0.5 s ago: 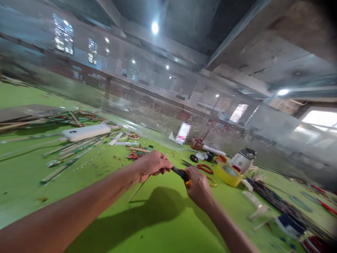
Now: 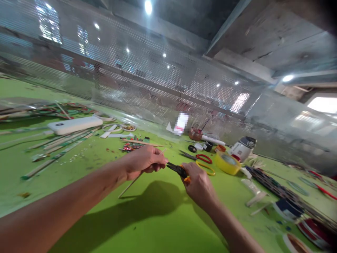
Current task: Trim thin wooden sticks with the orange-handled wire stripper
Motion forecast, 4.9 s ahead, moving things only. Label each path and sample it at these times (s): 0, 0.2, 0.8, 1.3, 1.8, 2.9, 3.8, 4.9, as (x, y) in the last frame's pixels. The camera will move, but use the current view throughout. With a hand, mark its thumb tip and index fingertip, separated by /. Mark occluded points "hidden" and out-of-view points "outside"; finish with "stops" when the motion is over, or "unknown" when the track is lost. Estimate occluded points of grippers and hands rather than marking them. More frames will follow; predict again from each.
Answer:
orange-handled wire stripper: (183, 173) (184, 172) (183, 174) (183, 174) (182, 174) (180, 176) outside outside
thin wooden stick: (137, 179) (139, 179) (140, 181) (139, 183) (139, 180) (138, 185) hidden outside
left hand: (171, 161)/(163, 167) (171, 162)/(164, 167) (170, 162)/(164, 170) (172, 167)/(163, 174) (170, 162)/(162, 170) (169, 158)/(163, 170) unknown
right hand: (187, 177)/(180, 169) (190, 177)/(182, 168) (191, 179)/(183, 169) (192, 177)/(184, 172) (184, 177)/(182, 171) (186, 180)/(181, 178) unknown

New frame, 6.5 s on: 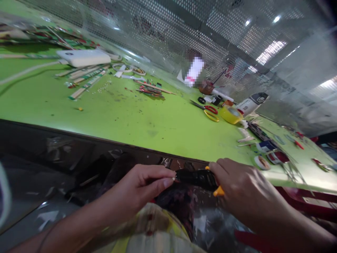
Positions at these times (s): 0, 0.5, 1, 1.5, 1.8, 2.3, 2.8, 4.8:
orange-handled wire stripper: (207, 180) (209, 184) (212, 183) (211, 183) (210, 184) (210, 184) (208, 183) (200, 182)
thin wooden stick: (173, 179) (179, 181) (180, 183) (179, 184) (178, 185) (176, 186) (171, 184) hidden
left hand: (175, 181)/(176, 191) (180, 184)/(179, 191) (182, 185)/(173, 196) (182, 187)/(172, 197) (181, 187)/(172, 198) (169, 185)/(176, 196) (171, 185)/(167, 202) unknown
right hand: (228, 182)/(217, 184) (226, 182)/(207, 173) (225, 179)/(214, 178) (228, 180)/(216, 179) (229, 181)/(220, 187) (229, 181)/(218, 185) (226, 177)/(219, 183) (220, 182)/(212, 185)

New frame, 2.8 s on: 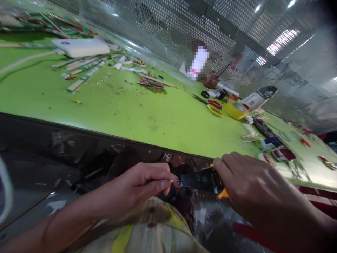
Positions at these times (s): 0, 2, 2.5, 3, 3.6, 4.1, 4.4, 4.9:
orange-handled wire stripper: (212, 181) (203, 179) (203, 179) (202, 179) (200, 180) (202, 177) (204, 179) (204, 182)
thin wooden stick: (173, 181) hidden (131, 179) (135, 180) (131, 180) (132, 178) (133, 176) (132, 173)
right hand: (231, 175)/(224, 181) (224, 179)/(215, 182) (222, 180)/(213, 183) (224, 179)/(214, 182) (220, 178)/(212, 182) (224, 178)/(215, 181) (223, 178)/(214, 182) (222, 182)/(214, 183)

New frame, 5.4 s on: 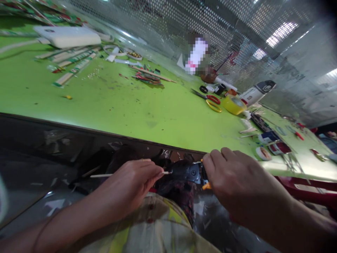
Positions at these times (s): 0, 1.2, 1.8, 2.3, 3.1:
left hand: (161, 176)/(164, 177) (152, 175)/(165, 176) (152, 175)/(166, 174) (164, 172)/(165, 175) (166, 173)/(165, 178)
right hand: (216, 171)/(214, 175) (218, 174)/(209, 176) (221, 178)/(209, 179) (220, 175)/(212, 177) (223, 176)/(213, 179)

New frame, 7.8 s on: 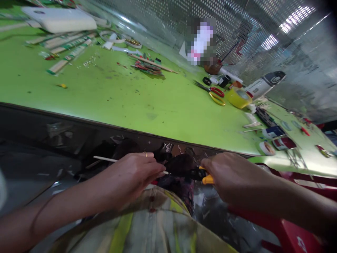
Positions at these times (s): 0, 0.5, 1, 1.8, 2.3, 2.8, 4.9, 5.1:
orange-handled wire stripper: (201, 175) (201, 179) (200, 172) (202, 175) (200, 174) (198, 174) hidden (242, 164)
thin wooden stick: (131, 165) (132, 167) (133, 168) (129, 169) (126, 169) hidden (113, 191) hidden
right hand: (221, 179)/(211, 180) (214, 186)/(211, 192) (222, 176)/(210, 175) (222, 179)/(212, 179) (219, 178)/(210, 177) (215, 176)/(207, 179) unknown

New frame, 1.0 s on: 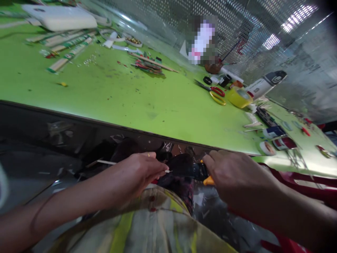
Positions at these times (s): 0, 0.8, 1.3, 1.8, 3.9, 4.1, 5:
orange-handled wire stripper: (201, 171) (203, 174) (200, 173) (199, 173) hidden (242, 163) (201, 82)
thin wooden stick: (133, 167) (129, 167) (126, 168) hidden (113, 189) hidden hidden

